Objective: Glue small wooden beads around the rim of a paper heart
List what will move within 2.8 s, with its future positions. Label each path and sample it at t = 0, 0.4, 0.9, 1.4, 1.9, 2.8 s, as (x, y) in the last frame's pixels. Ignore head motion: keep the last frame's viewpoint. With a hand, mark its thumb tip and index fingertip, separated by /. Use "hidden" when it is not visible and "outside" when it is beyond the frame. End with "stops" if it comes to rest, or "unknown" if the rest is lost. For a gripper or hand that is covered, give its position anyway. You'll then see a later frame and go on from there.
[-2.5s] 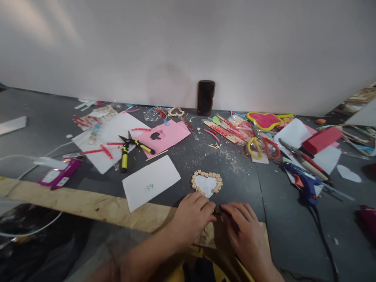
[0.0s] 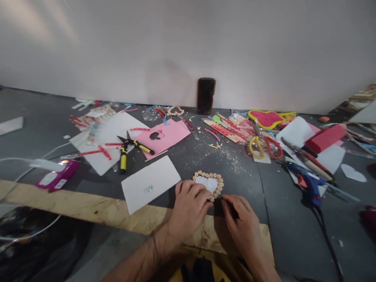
left hand: (211, 200)/(212, 195) (209, 200)/(211, 199) (209, 198)/(211, 197) (200, 194)/(204, 194) (196, 196)/(202, 196) (188, 170)/(204, 168)
right hand: (225, 203)/(221, 198) (222, 202)/(219, 199) (222, 202)/(218, 199) (222, 202)/(218, 199) (221, 203)/(218, 201) (265, 187)/(260, 183)

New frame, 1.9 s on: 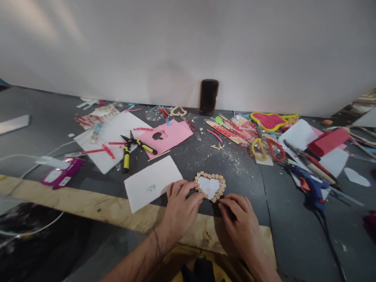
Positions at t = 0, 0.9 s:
left hand: (198, 196)/(204, 197) (190, 170)/(206, 168)
right hand: (223, 204)/(220, 202) (267, 189)/(262, 184)

